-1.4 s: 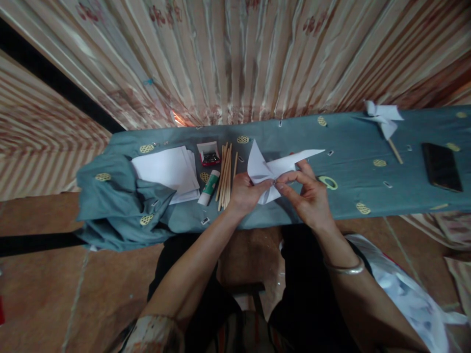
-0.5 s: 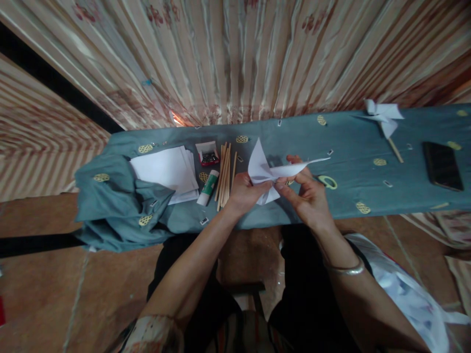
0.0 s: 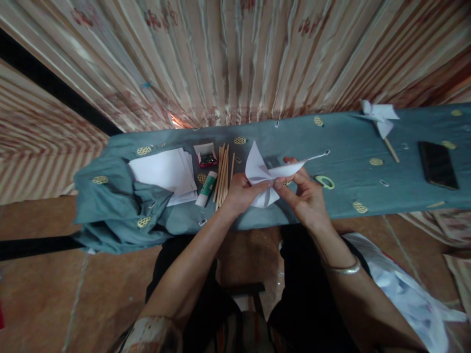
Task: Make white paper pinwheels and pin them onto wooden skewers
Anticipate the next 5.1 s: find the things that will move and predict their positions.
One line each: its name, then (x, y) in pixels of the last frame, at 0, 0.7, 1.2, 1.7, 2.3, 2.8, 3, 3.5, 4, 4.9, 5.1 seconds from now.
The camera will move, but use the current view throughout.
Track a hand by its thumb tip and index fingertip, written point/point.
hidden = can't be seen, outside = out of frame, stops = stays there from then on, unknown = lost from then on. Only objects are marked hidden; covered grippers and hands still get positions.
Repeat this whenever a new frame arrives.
white paper pinwheel: (270, 175) (269, 178) (271, 182) stops
left hand: (276, 184)/(272, 177) (273, 184)/(270, 182) (275, 189)/(270, 188) stops
right hand: (275, 185)/(275, 186) (273, 186)/(298, 152) (275, 190)/(287, 160) (271, 189)/(282, 165) (270, 190)/(279, 169) (270, 190)/(277, 171) (270, 190)/(277, 172) (270, 191)/(277, 173) stops

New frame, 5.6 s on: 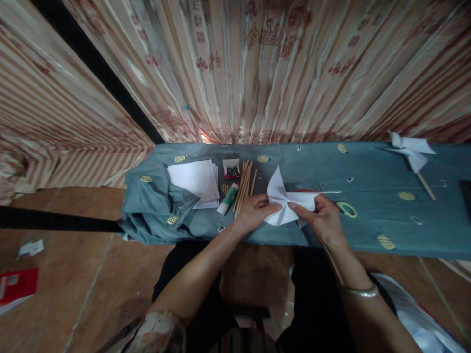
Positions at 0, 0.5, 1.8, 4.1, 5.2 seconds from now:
white paper pinwheel: (286, 201) (283, 200) (287, 202) (339, 229) (340, 235)
wooden skewer: (253, 184) (253, 184) (255, 183) (321, 211) (322, 211)
left hand: (287, 209)/(281, 202) (278, 207)/(274, 201) (256, 192)/(256, 183) (299, 227)/(296, 230) (299, 227)/(294, 225)
right hand: (289, 203)/(295, 195) (285, 203)/(291, 195) (291, 205)/(295, 197) (401, 229)/(352, 209) (350, 225)/(339, 212)

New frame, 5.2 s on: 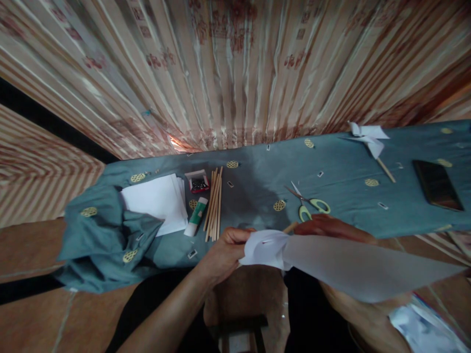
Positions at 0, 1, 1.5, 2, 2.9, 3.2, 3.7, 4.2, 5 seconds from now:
white paper pinwheel: (309, 257) (268, 213) (261, 216) (261, 217) (265, 218) (266, 221) (262, 222) (249, 223) (249, 227)
wooden skewer: (288, 229) (237, 263) (235, 268) (237, 271) (248, 274) (253, 282) (250, 288) (242, 285) (242, 287)
left hand: (266, 251)/(263, 247) (254, 246)/(252, 244) (252, 248)/(250, 247) (257, 251)/(251, 246) (264, 254)/(257, 248) (269, 259)/(266, 265) (265, 263)/(262, 269) (255, 258)/(256, 256) (255, 261)/(256, 261)
right hand: (318, 242)/(306, 227) (270, 214)/(273, 207) (262, 216)/(266, 212) (263, 218)/(265, 213) (267, 220)/(266, 212) (269, 224)/(269, 217) (264, 225)/(264, 216) (249, 227)/(252, 218) (248, 232)/(252, 226)

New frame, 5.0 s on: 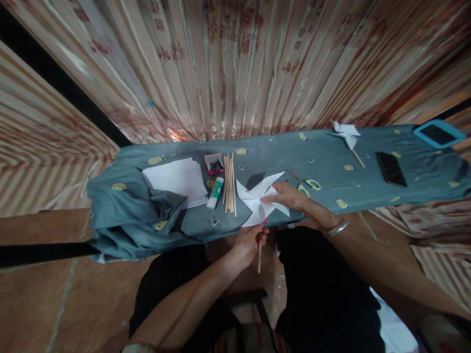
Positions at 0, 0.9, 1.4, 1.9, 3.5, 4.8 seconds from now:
wooden skewer: (260, 242) (267, 245) (270, 243) (273, 242) (274, 242) (277, 240)
left hand: (270, 222)/(269, 223) (271, 225)/(275, 228) (274, 224)/(277, 228) (276, 225)/(280, 229) stops
right hand: (260, 202)/(261, 200) (266, 204)/(270, 205) (266, 205)/(273, 204) stops

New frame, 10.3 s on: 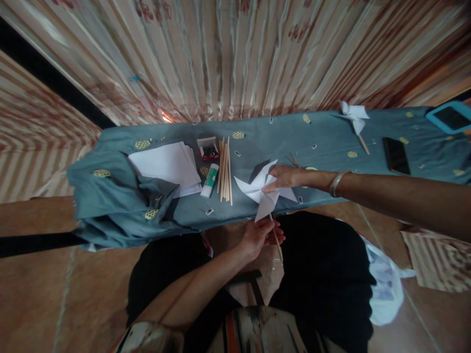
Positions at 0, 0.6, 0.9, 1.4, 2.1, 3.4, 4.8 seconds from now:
white paper pinwheel: (262, 190) (261, 190) (262, 190) (261, 189) (266, 171) (253, 123) (273, 128)
wooden skewer: (274, 227) (275, 225) (277, 226) (274, 224) (273, 208) (264, 164) (273, 166)
left hand: (277, 220)/(279, 227) (277, 221)/(281, 225) (279, 220)/(283, 225) (278, 219)/(280, 225) (282, 205)/(279, 210) (268, 159)/(271, 159) (283, 169)/(275, 168)
right hand: (262, 192)/(266, 189) (263, 191)/(269, 191) (262, 192)/(270, 190) (262, 191)/(268, 189) (271, 163)/(271, 176) (265, 180)/(264, 182) (292, 146)/(295, 139)

